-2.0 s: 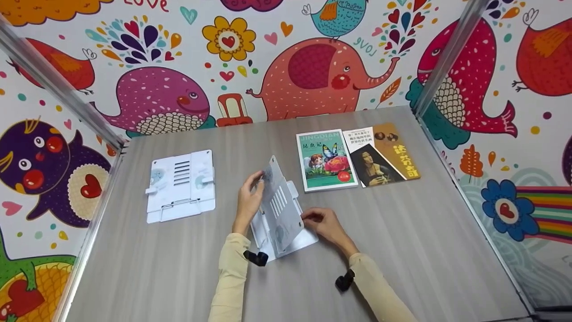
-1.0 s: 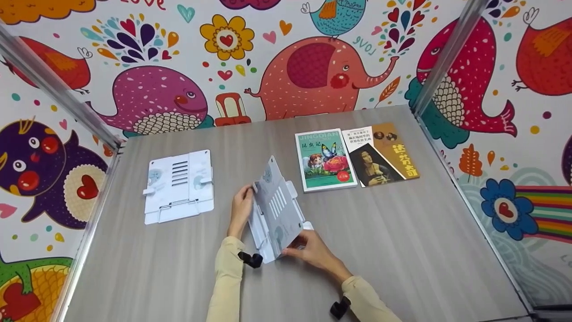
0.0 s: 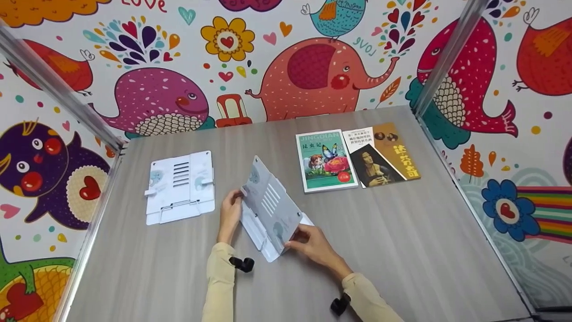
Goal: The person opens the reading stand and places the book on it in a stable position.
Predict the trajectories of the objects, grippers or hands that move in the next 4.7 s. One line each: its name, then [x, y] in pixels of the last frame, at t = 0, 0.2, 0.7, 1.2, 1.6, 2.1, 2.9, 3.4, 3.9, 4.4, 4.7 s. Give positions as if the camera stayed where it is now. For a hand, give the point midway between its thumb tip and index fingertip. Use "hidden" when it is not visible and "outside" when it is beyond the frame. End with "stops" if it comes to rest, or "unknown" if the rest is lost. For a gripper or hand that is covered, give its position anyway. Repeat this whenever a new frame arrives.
white folding reading stand: [271, 208] [267, 208] [263, 202] stops
left hand: [241, 199] [237, 200] [229, 205] [224, 212] [224, 221] [228, 229] [220, 216] [271, 209] [331, 202] [319, 192] [320, 191]
right hand: [285, 243] [285, 242] [289, 233] [293, 219] [298, 209] [301, 204] [315, 198] [334, 187] [348, 186] [351, 187] [353, 188]

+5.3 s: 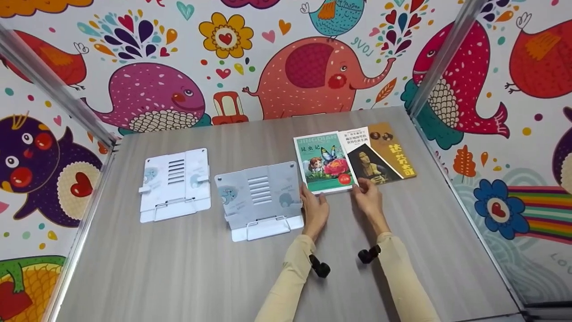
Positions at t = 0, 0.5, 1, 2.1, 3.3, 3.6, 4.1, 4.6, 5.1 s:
green book with butterfly cover: [324, 163] [328, 168] [333, 170] [350, 158] [282, 161] [268, 165] [259, 170] [256, 171] [261, 176]
left hand: [310, 192] [312, 195] [317, 196] [316, 190] [257, 199] [244, 202] [236, 207] stops
right hand: [356, 187] [362, 190] [364, 193] [361, 194] [313, 193] [303, 197] [295, 201] [291, 201] [291, 204]

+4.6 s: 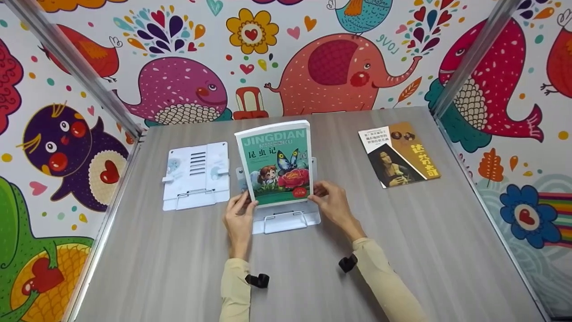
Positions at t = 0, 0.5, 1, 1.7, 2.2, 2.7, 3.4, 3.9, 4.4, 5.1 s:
white folding reading stand: [280, 204] [280, 204] [280, 204] [280, 204] [280, 204] [280, 204] [279, 194] [279, 194] [282, 190] [291, 184]
green book with butterfly cover: [276, 165] [280, 171] [278, 177] [277, 183] [277, 184] [277, 184] [277, 184] [277, 184] [281, 180] [288, 175]
left hand: [251, 200] [251, 202] [252, 207] [252, 209] [247, 211] [247, 223] [246, 225] [246, 224] [250, 222] [258, 215]
right hand: [310, 197] [309, 200] [309, 199] [309, 200] [314, 200] [317, 207] [319, 213] [319, 212] [321, 210] [326, 207]

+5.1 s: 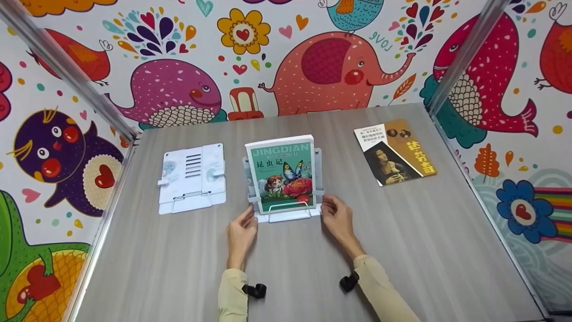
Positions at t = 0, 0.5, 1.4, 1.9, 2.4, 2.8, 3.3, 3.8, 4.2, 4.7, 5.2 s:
white folding reading stand: [285, 185] [292, 174] [300, 159] [303, 152] [305, 147] stops
green book with butterfly cover: [283, 175] [292, 164] [300, 149] [302, 142] [305, 137] stops
left hand: [254, 216] [264, 206] [275, 193] [278, 186] [280, 181] [281, 179] [255, 189] [200, 210] [167, 219] [163, 214] [166, 209]
right hand: [322, 206] [326, 201] [329, 187] [330, 180] [330, 175] [332, 173] [323, 184] [265, 206] [241, 207] [234, 209] [226, 212]

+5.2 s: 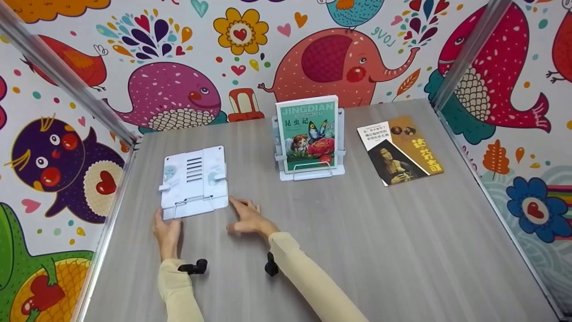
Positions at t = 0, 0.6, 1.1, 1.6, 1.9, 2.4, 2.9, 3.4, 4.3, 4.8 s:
white folding reading stand: [195, 182] [195, 182] [201, 186] [206, 185] [207, 186] [216, 193] [226, 200] [235, 206] [243, 214] [247, 221]
left hand: [168, 214] [168, 217] [172, 221] [176, 220] [177, 220] [181, 226] [194, 231] [205, 237] [212, 250] [219, 257]
right hand: [228, 216] [224, 224] [232, 224] [237, 210] [238, 211] [253, 206] [264, 208] [274, 214] [282, 221] [288, 226]

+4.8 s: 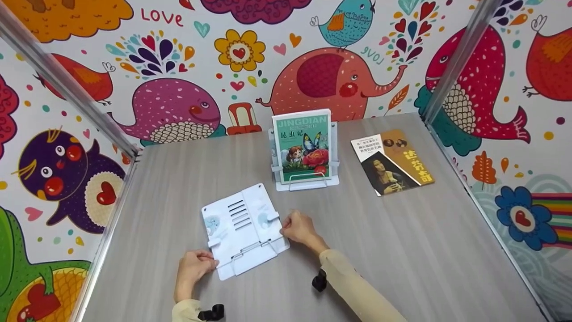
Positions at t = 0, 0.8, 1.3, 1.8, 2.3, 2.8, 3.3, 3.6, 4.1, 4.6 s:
white folding reading stand: [243, 230] [255, 237] [271, 238] [287, 233] [295, 231] [301, 230] stops
left hand: [215, 266] [225, 275] [238, 272] [252, 264] [261, 261] [266, 257] [263, 224] stops
right hand: [284, 235] [297, 245] [311, 250] [327, 251] [335, 249] [341, 247] [327, 261] stops

